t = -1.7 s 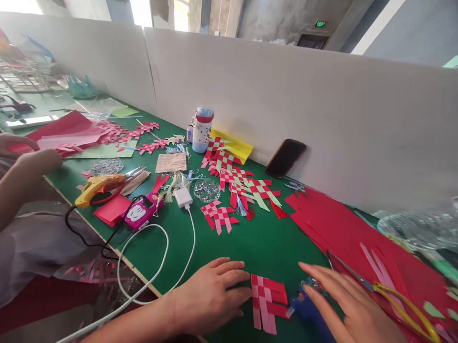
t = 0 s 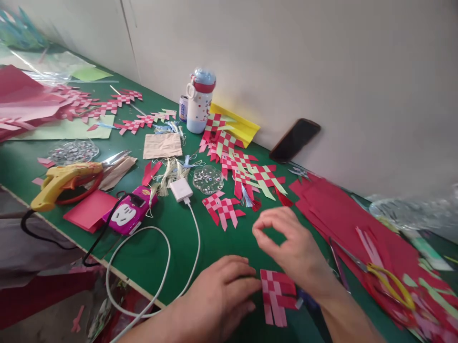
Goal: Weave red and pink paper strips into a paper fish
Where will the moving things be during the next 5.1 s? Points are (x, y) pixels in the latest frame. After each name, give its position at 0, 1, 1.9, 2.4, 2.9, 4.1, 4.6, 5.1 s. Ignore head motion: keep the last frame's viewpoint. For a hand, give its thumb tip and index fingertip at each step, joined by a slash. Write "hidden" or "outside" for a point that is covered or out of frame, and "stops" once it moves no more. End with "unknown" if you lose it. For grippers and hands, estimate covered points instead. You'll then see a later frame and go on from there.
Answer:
blue hot glue gun: (309, 301) (309, 301) (309, 301) (309, 301) (309, 301) outside outside outside
small googly eye: hidden hidden hidden hidden hidden (301, 342) (299, 338) (293, 336)
left hand: (255, 304)/(263, 289) outside outside outside/(267, 341) (266, 341)/outside outside/(299, 342) (303, 342)/(294, 331) (297, 340)/(295, 333)
right hand: (258, 227)/(259, 234) outside outside (233, 189)/(230, 192) (230, 185)/(224, 186) outside outside outside

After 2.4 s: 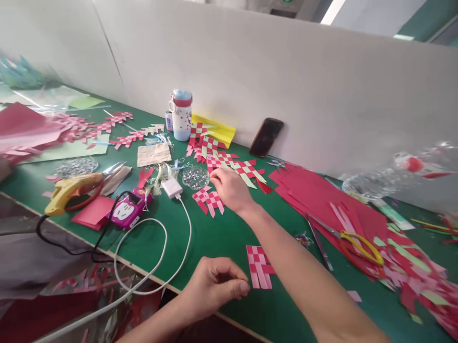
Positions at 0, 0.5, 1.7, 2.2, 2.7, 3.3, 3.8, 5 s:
blue hot glue gun: (303, 241) (303, 241) (371, 287) (332, 342) (325, 337) (327, 341) (327, 341) outside
left hand: (253, 283)/(247, 289) (244, 285)/(251, 292) (272, 286)/(272, 286) (272, 280)/(268, 278) (268, 281)/(269, 279) (270, 283)/(269, 281) (271, 283)/(269, 281) (267, 277)/(264, 277)
right hand: (213, 178)/(212, 181) (211, 176)/(207, 179) (352, 293)/(353, 283) outside outside outside outside outside

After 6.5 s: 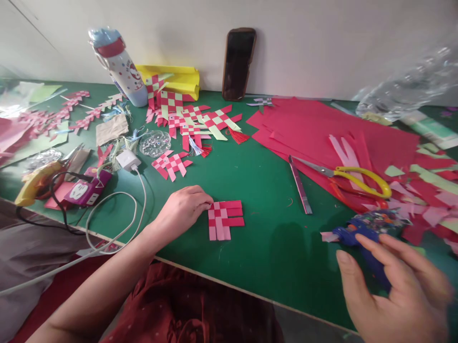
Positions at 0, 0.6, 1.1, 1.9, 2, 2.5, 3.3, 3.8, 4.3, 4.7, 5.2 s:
red and pink woven paper fish: (224, 217) (224, 217) (224, 217) (224, 217) (224, 217) (224, 217) (224, 217) (224, 217) (224, 217) (222, 222) (198, 190)
left hand: (207, 202)/(212, 205) (207, 202)/(214, 205) (204, 220)/(212, 215) (209, 245)/(212, 228) (210, 246)/(212, 227) (209, 246)/(212, 229) (206, 244)/(213, 228) (206, 219)/(216, 210) (213, 210)/(221, 202) (212, 211)/(213, 209) (192, 188)/(198, 187)
right hand: (336, 250)/(365, 232) (333, 248)/(348, 229) (282, 241)/(277, 224) (216, 214)/(203, 202) (217, 216)/(203, 202) (216, 216)/(202, 203) (225, 211)/(210, 197) (271, 238)/(259, 221) (294, 245)/(286, 227) (236, 260)/(244, 231) (248, 245)/(257, 213)

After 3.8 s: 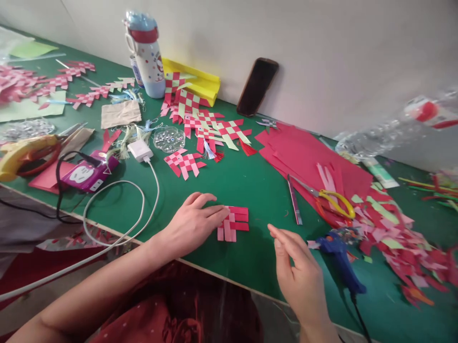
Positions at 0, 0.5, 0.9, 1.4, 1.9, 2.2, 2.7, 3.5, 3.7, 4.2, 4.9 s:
red and pink woven paper fish: (232, 221) (232, 221) (230, 223) (221, 192) (236, 208) (252, 217) (244, 217) (244, 250) (251, 267) (242, 256) (240, 270)
left hand: (220, 220)/(228, 213) (225, 212)/(231, 206) (225, 213)/(225, 211) (222, 191)/(221, 190) (238, 201)/(231, 203) (257, 212)/(250, 212) (249, 210)/(244, 210) (245, 240)/(249, 229) (250, 255)/(261, 234) (240, 244)/(248, 226) (234, 255)/(251, 225)
right hand: (278, 242)/(268, 226) (295, 249)/(289, 234) (245, 259)/(251, 234) (253, 247)/(260, 219) (279, 251)/(270, 244) (244, 249)/(244, 225) (402, 330)/(374, 324) (318, 260)/(301, 263) (257, 256)/(258, 251) (311, 252)/(296, 258) (290, 247)/(284, 255)

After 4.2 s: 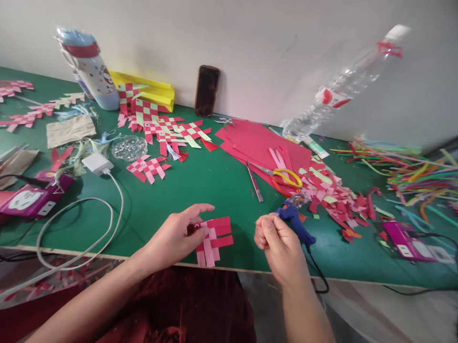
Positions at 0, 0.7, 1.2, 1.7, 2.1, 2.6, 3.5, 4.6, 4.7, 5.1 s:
red and pink woven paper fish: (213, 239) (212, 252) (190, 231) (190, 234) (189, 223) (192, 218) (203, 187) (188, 167) stops
scissors with yellow and red handles: (280, 176) (280, 176) (280, 176) (280, 176) (280, 176) (280, 176) (274, 174) (224, 193) (220, 193) (224, 193)
left hand: (206, 227)/(213, 211) (203, 238)/(215, 209) (186, 220)/(184, 203) (186, 224)/(188, 216) (186, 215)/(187, 206) (193, 213)/(190, 206) (206, 178)/(203, 183) (187, 162)/(183, 161) (185, 160)/(180, 158) (189, 161)/(182, 157)
right hand: (263, 217)/(256, 227) (247, 218)/(246, 227) (221, 232)/(220, 211) (296, 318)/(282, 311) (211, 246)/(208, 222) unknown

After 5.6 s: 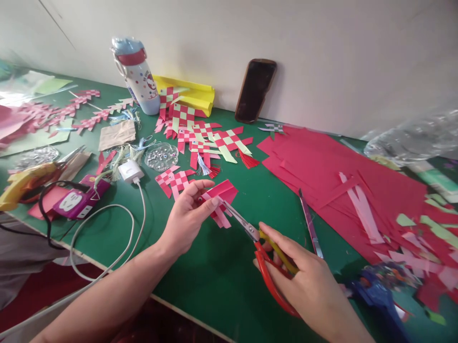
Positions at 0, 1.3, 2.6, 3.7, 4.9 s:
red and pink woven paper fish: (220, 201) (219, 202) (219, 208) (208, 192) (211, 195)
left hand: (223, 196)/(215, 184) (221, 197)/(213, 184) (222, 201)/(215, 186) (214, 193)/(201, 188) (219, 197)/(208, 188)

